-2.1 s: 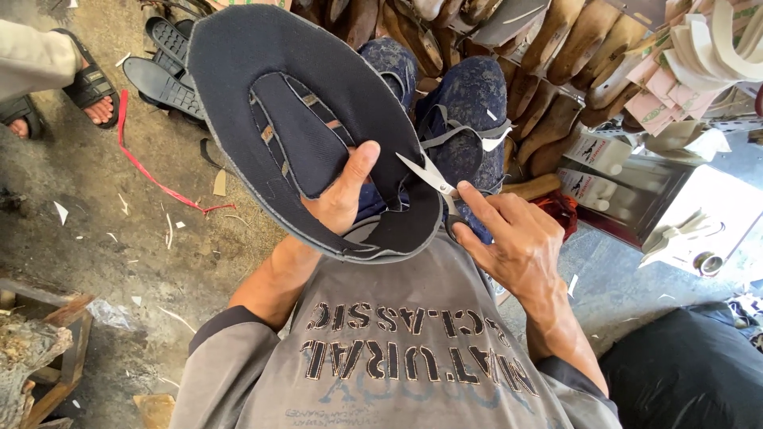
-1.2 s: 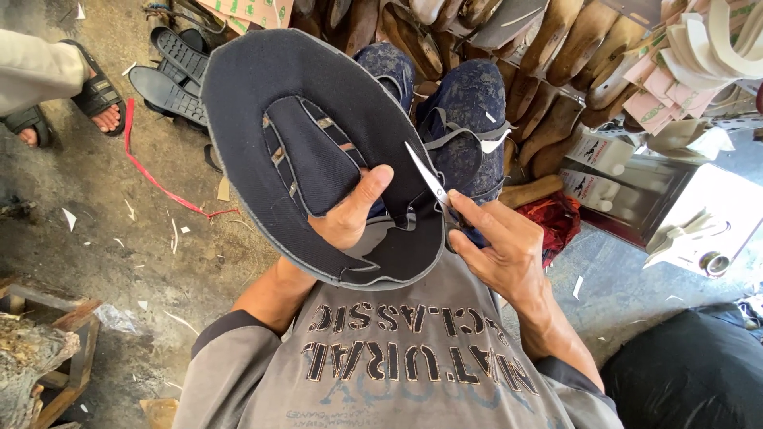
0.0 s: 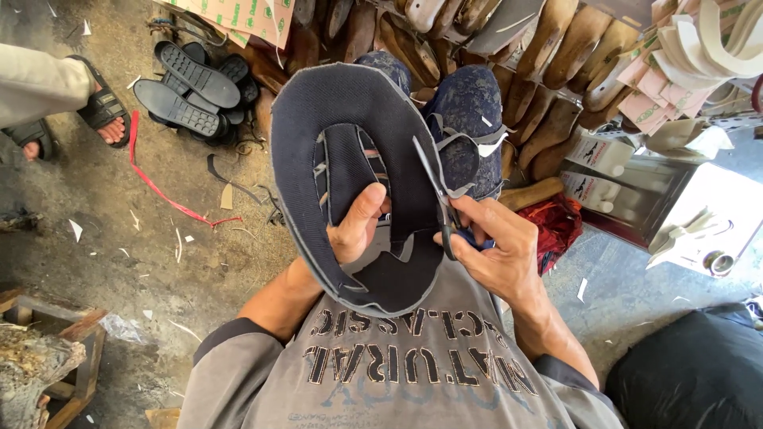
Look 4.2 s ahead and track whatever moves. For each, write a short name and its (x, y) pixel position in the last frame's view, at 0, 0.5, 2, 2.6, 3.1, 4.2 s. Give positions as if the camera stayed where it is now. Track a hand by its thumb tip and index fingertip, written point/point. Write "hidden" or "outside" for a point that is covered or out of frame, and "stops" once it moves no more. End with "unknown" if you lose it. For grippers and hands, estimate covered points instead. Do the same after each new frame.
black shoe upper with grey edge: (355, 191) (373, 201) (378, 207) (370, 215) (335, 205) (335, 213)
metal scissors with dark handles: (442, 198) (450, 202) (463, 200) (466, 203) (463, 207) (453, 216)
left hand: (386, 176)/(396, 180) (394, 191)/(399, 190) (356, 183)/(391, 161) (362, 188)/(389, 167) (335, 167)/(374, 168) (351, 193)/(372, 202)
right hand: (446, 230)/(449, 198) (444, 232)/(453, 198) (456, 236)/(469, 204) (475, 237)/(473, 209) (479, 248)/(475, 217) (475, 251)/(470, 225)

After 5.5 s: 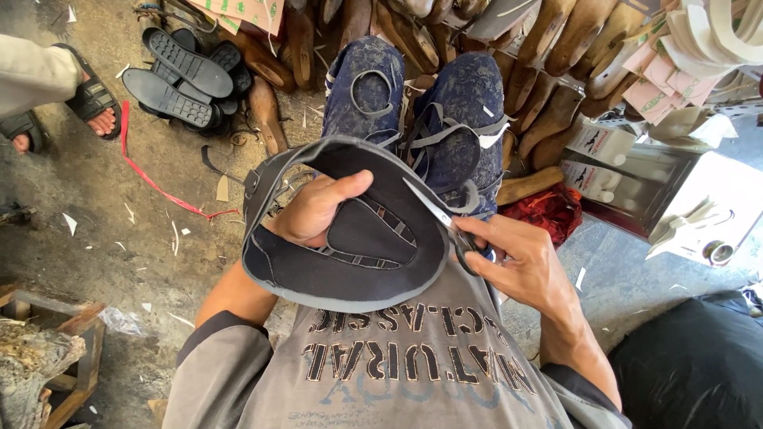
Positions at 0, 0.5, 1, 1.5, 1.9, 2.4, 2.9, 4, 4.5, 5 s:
black shoe upper with grey edge: (346, 224) (353, 225) (358, 227) (365, 226) (369, 231) (334, 215) (357, 176) (339, 144) (348, 139) (336, 212)
metal scissors with dark handles: (448, 222) (445, 220) (445, 218) (440, 199) (442, 201) (451, 210) hidden hidden hidden hidden
left hand: (359, 195)/(384, 188) (352, 144)/(386, 166) (349, 144)/(392, 142) (369, 143)/(399, 163) (382, 156)/(410, 174) (359, 142)/(379, 156) (340, 106)/(352, 109) (389, 142)/(389, 144) (384, 135)/(390, 144) (290, 114)/(313, 98)
right hand: (466, 252)/(455, 223) (460, 247)/(450, 220) (462, 246)/(454, 219) (456, 230)/(452, 200) (456, 225)/(449, 199) (462, 234)/(464, 220) (422, 148)/(426, 128) (401, 143)/(399, 132) (401, 137)/(401, 132) (398, 138)/(388, 138)

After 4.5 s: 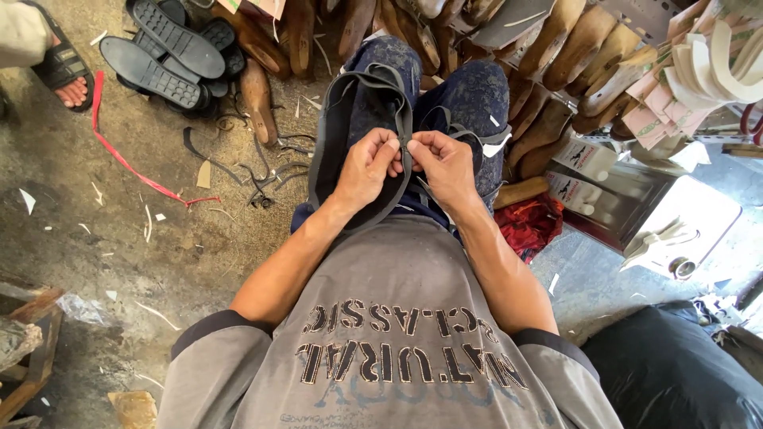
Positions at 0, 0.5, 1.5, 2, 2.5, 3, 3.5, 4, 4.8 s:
black shoe upper with grey edge: (358, 141) (354, 221) (367, 233) (384, 210) (394, 223) (392, 231) (393, 233) (390, 215) (392, 218)
metal scissors with dark handles: hidden hidden (476, 215) (456, 209) (452, 213) (448, 214) (443, 221) (441, 219) (440, 214)
left hand: (396, 141)/(401, 151) (320, 119)/(343, 103) (359, 139)/(361, 132) (348, 157)/(354, 150) (361, 144)/(374, 151) (364, 157)/(377, 162) (350, 212)/(355, 120) (339, 167)/(365, 157) (351, 171)/(379, 161)
right hand: (412, 143)/(411, 138) (420, 149)/(409, 148) (480, 245)/(479, 221) (472, 239)/(475, 212) (467, 241)/(467, 213) (464, 241)/(459, 215) (458, 250)/(454, 224) (459, 248)/(455, 221) (454, 240)/(448, 213)

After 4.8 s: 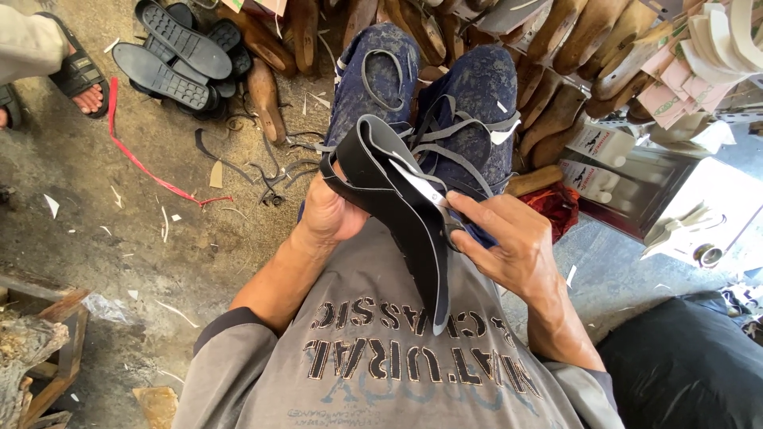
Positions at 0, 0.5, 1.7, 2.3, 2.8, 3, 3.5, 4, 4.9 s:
black shoe upper with grey edge: (393, 209) (413, 192) (390, 255) (393, 267) (382, 271) (384, 272) (349, 242) (325, 192) (335, 214)
left hand: (350, 162)/(378, 152) (397, 170)/(369, 126) (372, 158)/(387, 150) (380, 170)/(395, 164) (411, 192)/(396, 134) (385, 179)/(390, 151) (378, 175)/(378, 134) (392, 166)/(399, 136) (383, 169)/(384, 165)
right hand: (455, 228)/(448, 201) (455, 229)/(450, 208) (463, 233)/(459, 204) (460, 237)/(455, 204) (463, 239)/(454, 210) (465, 241)/(457, 212) (466, 235)/(459, 208) (462, 233)/(457, 203) (462, 230)/(462, 200)

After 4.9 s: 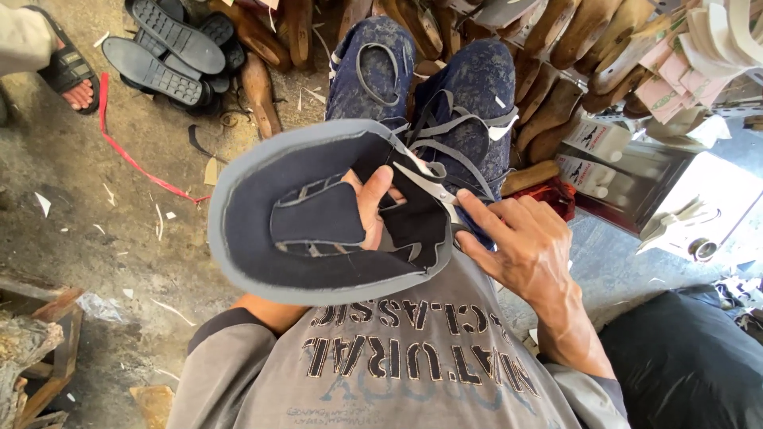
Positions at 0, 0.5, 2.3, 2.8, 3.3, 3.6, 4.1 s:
black shoe upper with grey edge: (331, 212) (330, 217) outside hidden hidden hidden hidden
black shoe upper with grey edge: hidden hidden outside outside outside outside (387, 86)
left hand: (379, 166)/(380, 162) (406, 162)/(402, 150) (417, 140)/(420, 111) (399, 135)/(402, 110) (406, 123)/(412, 102) (391, 136)/(398, 115) (335, 86)/(339, 65)
right hand: (460, 227)/(460, 197) (460, 223)/(456, 193) outside unknown

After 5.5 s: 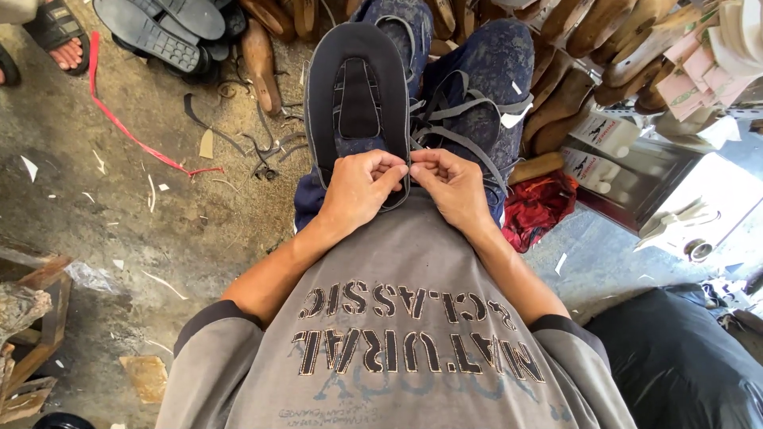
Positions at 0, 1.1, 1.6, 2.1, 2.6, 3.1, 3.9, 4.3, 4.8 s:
metal scissors with dark handles: hidden hidden hidden (466, 189) (488, 174) (454, 173) (451, 176) (451, 176) (445, 170)
black shoe upper with grey edge: (358, 110) (354, 114) (364, 92) (322, 92) (308, 100) (305, 110) (320, 115) (322, 118) (327, 117)
left hand: (399, 169)/(404, 166) (397, 169)/(398, 175) (281, 82)/(272, 65) (373, 100)/(366, 80) (367, 94)/(349, 68) (363, 114)/(339, 80) (384, 118)/(373, 113) (366, 128)/(369, 104) (359, 128)/(373, 111)
right hand: (413, 168)/(414, 153) (411, 171)/(408, 161) (439, 185)/(437, 180) (480, 208)/(481, 185) (486, 209)/(493, 182) (470, 205)/(475, 177) (466, 208)/(470, 178) (462, 211)/(465, 182) (459, 206)/(462, 179)

